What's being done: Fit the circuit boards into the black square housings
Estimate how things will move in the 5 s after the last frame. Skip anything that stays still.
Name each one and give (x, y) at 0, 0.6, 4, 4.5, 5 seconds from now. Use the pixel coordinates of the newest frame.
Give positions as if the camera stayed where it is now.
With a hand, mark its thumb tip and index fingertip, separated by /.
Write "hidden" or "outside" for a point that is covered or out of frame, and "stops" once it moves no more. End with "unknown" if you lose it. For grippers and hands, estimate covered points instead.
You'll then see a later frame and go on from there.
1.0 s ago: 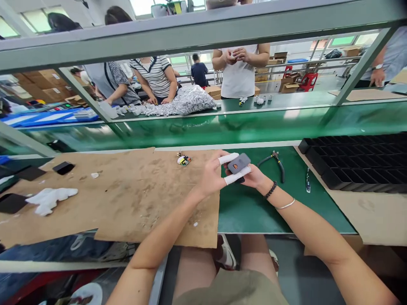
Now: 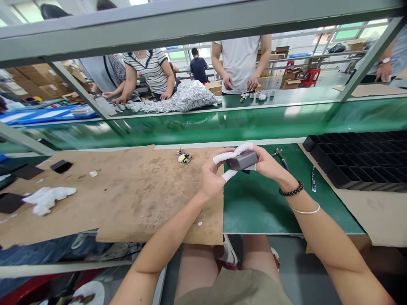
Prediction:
black square housing with orange port: (242, 159) (220, 160) (129, 138) stops
row of black housings: hidden hidden (207, 165) (164, 164) (153, 173)
left hand: (240, 170)/(236, 156) (231, 157)/(232, 164) unknown
right hand: (243, 169)/(236, 157) (233, 163)/(231, 150) (213, 169)/(198, 147) (171, 166)/(155, 147) (163, 150)/(159, 145)

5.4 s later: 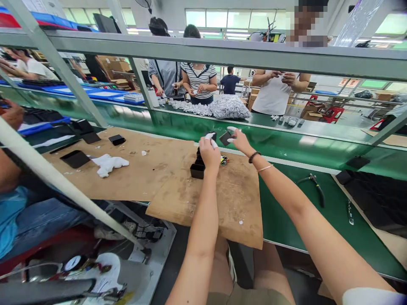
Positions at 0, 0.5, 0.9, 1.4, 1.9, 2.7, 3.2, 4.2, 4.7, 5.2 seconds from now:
black square housing: (226, 138) (255, 171) (255, 171) (256, 171) (262, 170) (277, 170) stops
circuit board with white pad and cover: (223, 159) (228, 156) (254, 152) (288, 168) (285, 171) (291, 172) (290, 172) (286, 173) stops
left hand: (211, 143)/(212, 136) (229, 160)/(222, 150) (248, 161)/(252, 146) (257, 178)/(252, 153) unknown
right hand: (231, 142)/(228, 131) (255, 166)/(252, 152) (249, 160)/(249, 154) (285, 168)/(284, 167) (282, 176)/(281, 172) (285, 182)/(285, 162) (285, 184)/(284, 163) (282, 183)/(281, 164) stops

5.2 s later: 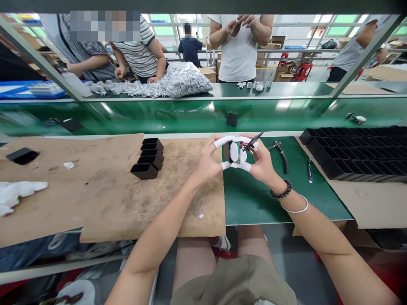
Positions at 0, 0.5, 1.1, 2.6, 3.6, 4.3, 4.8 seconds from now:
black square housing: (228, 152) (233, 161) (232, 155) (197, 161) (219, 149) (211, 143) (223, 133)
left hand: (236, 160)/(235, 140) (233, 163)/(232, 154) (237, 163)/(230, 147) (187, 134)/(186, 127) (232, 157)/(225, 138) (206, 134)/(217, 141) (215, 141)/(223, 149)
right hand: (231, 166)/(235, 143) (239, 155)/(242, 130) (239, 146)/(239, 145) (211, 167)/(206, 161) (226, 148)/(229, 149) (232, 149)/(230, 147) (222, 137)/(223, 129)

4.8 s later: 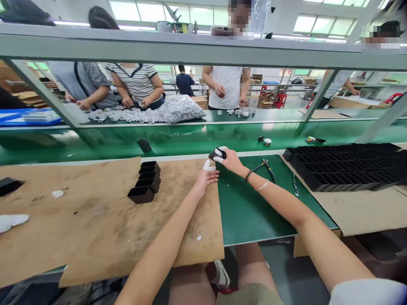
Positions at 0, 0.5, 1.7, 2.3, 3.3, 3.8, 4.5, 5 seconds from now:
black square housing: (218, 155) (152, 153) stops
black square housing: hidden hidden hidden (153, 164) (196, 168) (199, 171) (206, 171) (217, 174)
circuit board with white pad and cover: (311, 140) (311, 140) (291, 137) (235, 135) (113, 232) (154, 195) (224, 163) (227, 175)
left hand: (209, 162)/(217, 168) (219, 176)/(221, 172) (212, 177)/(215, 175) (180, 163)/(174, 155) (200, 176)/(198, 164) (206, 179)/(200, 169) (217, 181)/(213, 168) (228, 181)/(218, 165)
right hand: (216, 157)/(217, 150) (236, 135)/(239, 133) (296, 141)/(300, 140) (256, 132)/(256, 135) (212, 176)/(210, 169) (228, 158)/(225, 157) (233, 167)/(235, 158) (221, 185)/(235, 170)

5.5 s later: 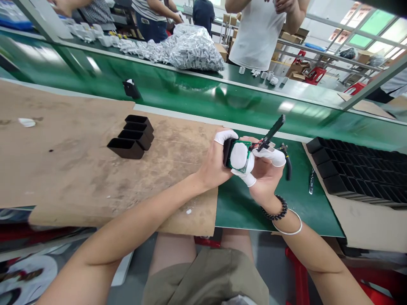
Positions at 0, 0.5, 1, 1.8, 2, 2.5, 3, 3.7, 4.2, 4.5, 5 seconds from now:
black square housing: (229, 153) (227, 153) (227, 156) (227, 153) (227, 152) (232, 155) (236, 161) (232, 151) (230, 148) (195, 174) (199, 170)
circuit board with white pad and cover: (240, 156) (236, 156) (237, 160) (235, 155) (235, 154) (232, 148) (239, 157) (239, 149) (239, 144) hidden hidden
left hand: (246, 163)/(239, 139) (245, 161)/(236, 139) (246, 163)/(237, 142) (242, 160)/(235, 139) (244, 160)/(234, 139) (247, 171)/(241, 155) (239, 177)/(244, 158) (235, 158)/(233, 137) (233, 155)/(233, 129) (185, 108)/(188, 100) (199, 115)/(203, 112)
right hand: (233, 172)/(255, 155) (229, 172)/(250, 156) (226, 177)/(250, 161) (230, 172)/(249, 153) (229, 171)/(248, 152) (244, 151)/(247, 130) (248, 150)/(248, 145) (238, 149)/(245, 147) (230, 153)/(240, 140) (199, 182)/(193, 173) (200, 175)/(195, 164)

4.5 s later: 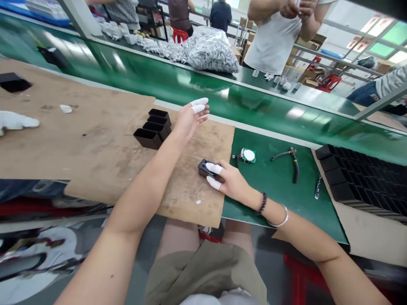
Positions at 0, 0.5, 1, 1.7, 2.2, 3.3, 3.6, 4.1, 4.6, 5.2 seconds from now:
black square housing: (209, 169) (212, 167) (238, 155) (233, 148) (230, 149) (231, 152) (233, 154) (239, 153) (245, 152) (215, 167)
left hand: (204, 108)/(207, 102) (217, 116)/(219, 114) (241, 149)/(239, 142) (229, 125)/(225, 130) (226, 126)/(222, 127) (232, 127)/(226, 127) (240, 130)/(232, 124) (249, 139)/(241, 124) (247, 149)/(246, 126) (209, 117)/(217, 112)
right hand: (212, 177)/(208, 168) (213, 171)/(209, 161) (230, 157)/(242, 138) (239, 151)/(259, 129) (232, 156)/(237, 135) (234, 156)/(256, 129) (234, 155)/(257, 128) (239, 152)/(263, 124) (246, 152)/(269, 120) (216, 173)/(207, 158)

